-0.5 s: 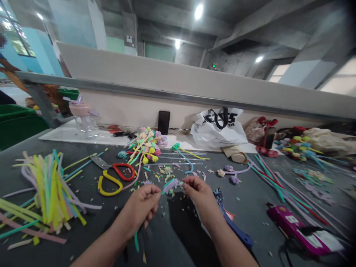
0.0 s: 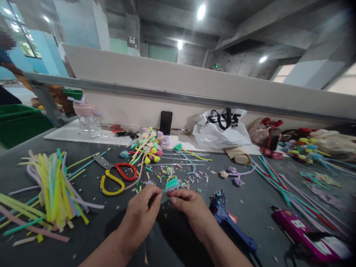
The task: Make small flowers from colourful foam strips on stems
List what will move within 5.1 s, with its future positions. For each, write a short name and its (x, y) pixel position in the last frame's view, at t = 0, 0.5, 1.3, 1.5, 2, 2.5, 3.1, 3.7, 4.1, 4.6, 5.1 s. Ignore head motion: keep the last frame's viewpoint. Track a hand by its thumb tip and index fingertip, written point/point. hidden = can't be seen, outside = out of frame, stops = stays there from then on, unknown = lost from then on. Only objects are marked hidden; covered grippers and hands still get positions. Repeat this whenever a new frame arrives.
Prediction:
teal stem with teal and lilac foam petals: (171, 185) (172, 189) (177, 199) (177, 200) (171, 191) (148, 170) (127, 173) (119, 172) (121, 171) (127, 176) (129, 178)
small teal foam piece: hidden hidden hidden hidden hidden hidden hidden hidden (147, 179) (139, 184) (137, 186)
left hand: (159, 195)/(161, 197) (158, 198)/(164, 198) (169, 202)/(169, 213) (171, 205)/(170, 211) (166, 197)/(164, 205) (146, 180)/(142, 188) (124, 181)/(120, 186) (116, 181)/(113, 189) (118, 182)/(112, 190) (123, 186)/(118, 194) (124, 187)/(118, 195)
right hand: (170, 200)/(168, 195) (181, 189)/(178, 181) (177, 201)/(181, 194) (175, 204)/(179, 194) (186, 180)/(184, 184) (181, 188)/(184, 199) (170, 193)/(168, 191) (144, 164)/(146, 159) (145, 180)/(147, 177) (142, 178)/(144, 181) (141, 180)/(143, 185)

